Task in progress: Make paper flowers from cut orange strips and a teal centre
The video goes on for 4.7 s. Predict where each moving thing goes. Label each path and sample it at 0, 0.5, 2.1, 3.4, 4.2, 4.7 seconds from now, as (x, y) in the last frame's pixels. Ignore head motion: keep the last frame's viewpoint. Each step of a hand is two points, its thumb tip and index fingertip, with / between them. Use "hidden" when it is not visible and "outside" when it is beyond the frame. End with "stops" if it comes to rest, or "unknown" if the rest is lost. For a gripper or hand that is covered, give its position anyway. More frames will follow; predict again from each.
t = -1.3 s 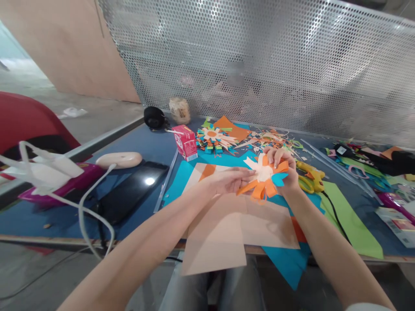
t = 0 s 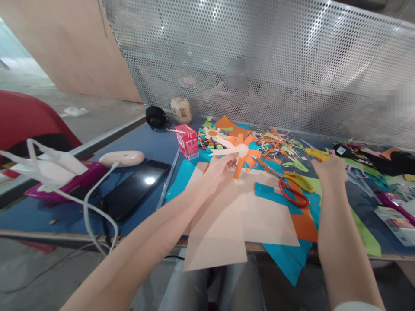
orange and peach paper flower with teal centre: (242, 150) (234, 146) (230, 144) (253, 161) (264, 159) (263, 161)
yellow hot glue gun: (320, 155) (259, 144) (255, 145) (311, 169) stops
left hand: (240, 154)/(236, 151) (231, 151)/(228, 150) (228, 149)/(224, 146) (249, 161)/(241, 161) (253, 166)/(254, 143) (251, 164)/(257, 156)
right hand: (311, 159)/(331, 156) (262, 158)/(267, 148) (266, 157)/(263, 149) (262, 163)/(255, 157) (265, 159)/(262, 158) (268, 160)/(262, 158)

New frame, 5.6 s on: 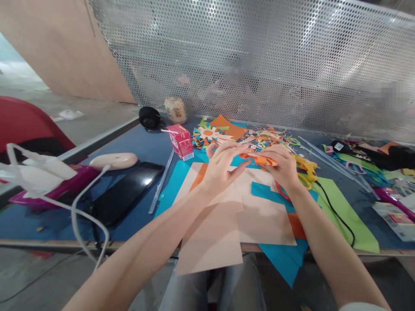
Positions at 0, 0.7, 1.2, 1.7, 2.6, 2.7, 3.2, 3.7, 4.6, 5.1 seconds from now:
orange and peach paper flower with teal centre: (258, 159) (250, 161) (249, 163) (253, 150) stops
left hand: (247, 161)/(248, 150) (235, 143)/(234, 135) (237, 147)/(232, 137) (235, 141)/(236, 144) (243, 152)/(242, 147) (243, 151)/(242, 147) (243, 154)/(242, 147) (239, 147)/(242, 147) (241, 157)/(242, 147) (242, 153)/(242, 147)
right hand: (263, 160)/(256, 158) (255, 162)/(258, 158) (255, 163)/(255, 157) (266, 159)/(259, 158) (263, 162)/(256, 162) stops

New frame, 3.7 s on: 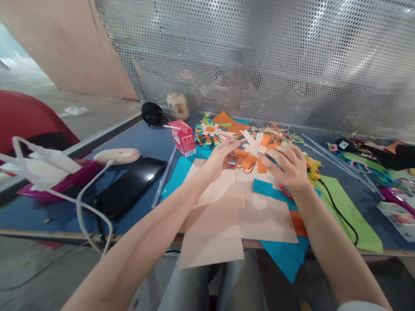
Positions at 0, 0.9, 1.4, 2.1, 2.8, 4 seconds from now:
orange and peach paper flower with teal centre: (255, 150) (256, 150) (256, 150) (250, 161) (250, 162) (246, 168)
left hand: (242, 143)/(245, 144) (244, 153)/(244, 143) (244, 150)/(244, 143) (244, 146)/(243, 143) (241, 146)/(241, 141) (242, 145)/(238, 134)
right hand: (267, 160)/(257, 159) (267, 160)/(258, 158) (267, 160)/(256, 161) (255, 161)/(256, 157) (255, 160)/(254, 155) (251, 165)/(250, 161)

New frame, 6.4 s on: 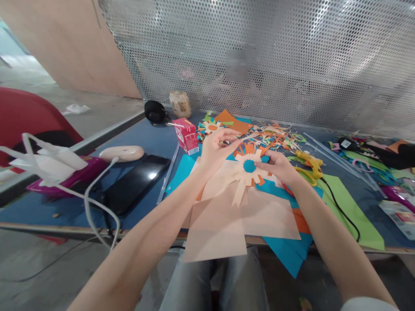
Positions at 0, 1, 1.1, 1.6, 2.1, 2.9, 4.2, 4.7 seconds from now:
orange and peach paper flower with teal centre: (249, 166) (249, 165) (249, 165) (252, 161) (264, 147) (257, 154) (269, 135) (268, 137)
left hand: (241, 141)/(238, 136) (240, 144)/(240, 134) (239, 144)/(239, 133) (227, 128)/(222, 125) (229, 129)/(224, 126) (244, 146)/(241, 136) (252, 165)/(249, 161) (254, 160)/(248, 151)
right hand: (254, 164)/(253, 160) (254, 163)/(254, 162) (254, 164)/(255, 162) (256, 161)/(258, 158) (269, 148)/(271, 144) (262, 154)/(265, 154) (275, 144)/(277, 143) (265, 150)/(269, 144)

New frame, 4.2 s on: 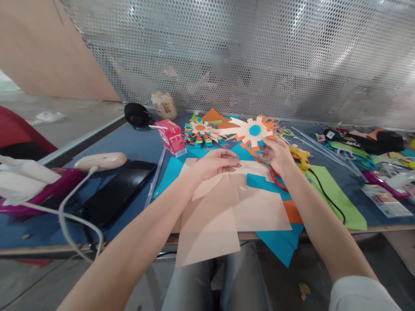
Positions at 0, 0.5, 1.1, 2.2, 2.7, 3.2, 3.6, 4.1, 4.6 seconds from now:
orange and peach paper flower with teal centre: (255, 130) (254, 132) (248, 140) (245, 142) (250, 138) (243, 143) (244, 140) (240, 145) (239, 152)
left hand: (241, 162)/(237, 158) (242, 156)/(235, 148) (243, 155)/(238, 147) (226, 137)/(222, 137) (229, 142)/(229, 140) (239, 154)/(242, 152) (234, 145)/(232, 143) (233, 145)/(234, 145) (237, 151)/(239, 149)
right hand: (261, 139)/(263, 138) (252, 146)/(255, 139) (248, 148)/(253, 144) (249, 149)/(252, 146) (252, 146)/(255, 143) (244, 151)/(247, 150) (248, 147)/(249, 143) (247, 150)/(245, 147) (250, 159)/(243, 148)

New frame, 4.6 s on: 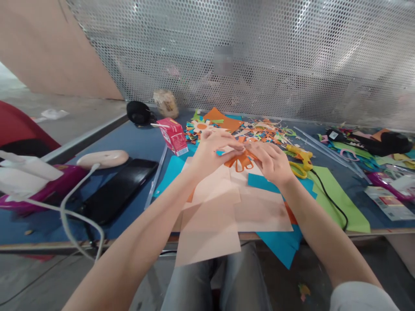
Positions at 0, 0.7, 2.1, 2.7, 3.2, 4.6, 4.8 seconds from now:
orange and peach paper flower with teal centre: (241, 152) (241, 156) (244, 144) (240, 153) (240, 154) (259, 142) (253, 145)
left hand: (240, 151)/(242, 148) (241, 152)/(245, 144) (232, 140)/(232, 141) (236, 139)/(235, 145) (235, 145)/(233, 145) (204, 117)/(202, 120) (214, 124)/(215, 125)
right hand: (253, 159)/(245, 148) (252, 159)/(243, 147) (254, 145)/(258, 137) (248, 150)/(252, 142) (248, 150)/(252, 143) (267, 141)/(270, 138) (262, 142)/(265, 138)

